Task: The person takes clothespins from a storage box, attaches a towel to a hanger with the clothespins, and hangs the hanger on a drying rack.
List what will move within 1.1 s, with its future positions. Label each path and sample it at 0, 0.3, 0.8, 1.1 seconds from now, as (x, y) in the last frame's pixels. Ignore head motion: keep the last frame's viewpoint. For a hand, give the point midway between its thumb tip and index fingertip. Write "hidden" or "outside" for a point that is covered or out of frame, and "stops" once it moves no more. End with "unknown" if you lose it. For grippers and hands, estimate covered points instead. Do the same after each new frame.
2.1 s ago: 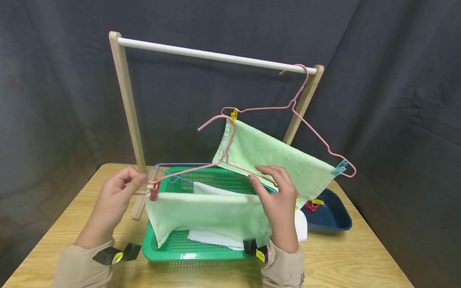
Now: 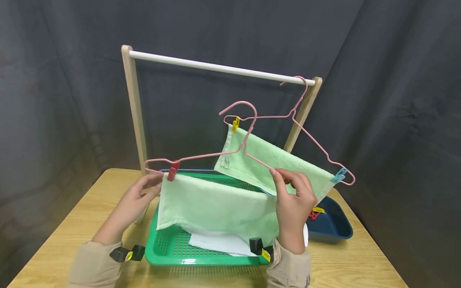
pink wire hanger: (243, 147) (243, 135) (247, 115) (251, 107)
light green towel: (222, 208) (231, 201) (234, 183) (238, 179)
red clothespin: (174, 170) (177, 161) (186, 143) (191, 135)
yellow clothespin: hidden (318, 194) (321, 179) (322, 168)
left hand: (162, 182) (171, 192) (173, 202) (171, 201)
right hand: (279, 171) (281, 160) (287, 140) (290, 130)

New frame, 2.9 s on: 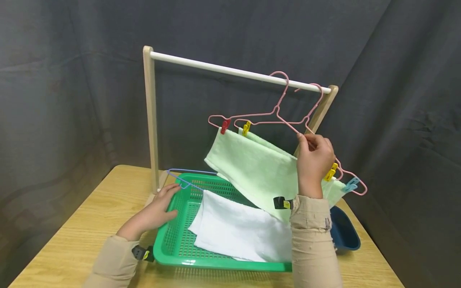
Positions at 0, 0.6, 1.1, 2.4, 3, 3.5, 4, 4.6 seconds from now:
yellow clothespin: (331, 171) (326, 173) (325, 174) hidden hidden (320, 178) stops
right hand: (308, 133) (303, 138) (303, 138) (308, 149) (307, 166) (315, 184) (324, 197) (320, 204)

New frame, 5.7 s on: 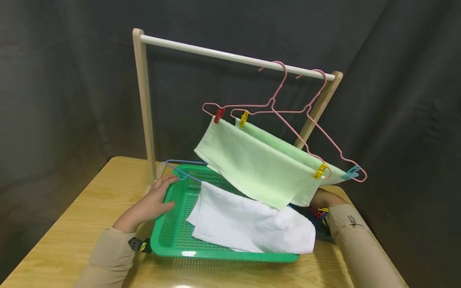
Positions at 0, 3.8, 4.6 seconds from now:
left hand: (176, 191) (186, 168) (187, 165)

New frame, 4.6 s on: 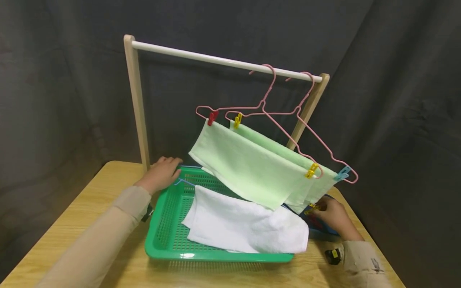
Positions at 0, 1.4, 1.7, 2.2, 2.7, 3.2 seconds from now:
yellow clothespin: (314, 206) (331, 200) (332, 198) (320, 189) (301, 191) hidden
left hand: (182, 167) (176, 173) (171, 177) (168, 184) (161, 183) unknown
right hand: (316, 209) (339, 199) (344, 197) (332, 189) (309, 192) unknown

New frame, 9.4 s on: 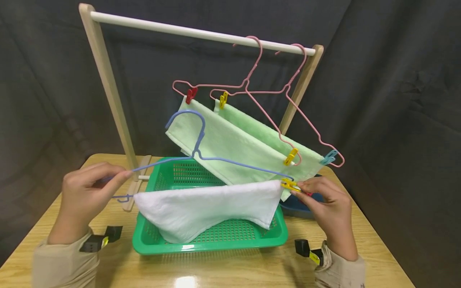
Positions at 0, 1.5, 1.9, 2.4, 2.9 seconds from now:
blue wire hanger: (197, 153) (204, 167) (204, 160) (208, 152) (208, 149)
left hand: (125, 179) (131, 185) (135, 184) (133, 179) (134, 175)
right hand: (300, 195) (291, 194) (292, 191) (297, 186) (300, 186)

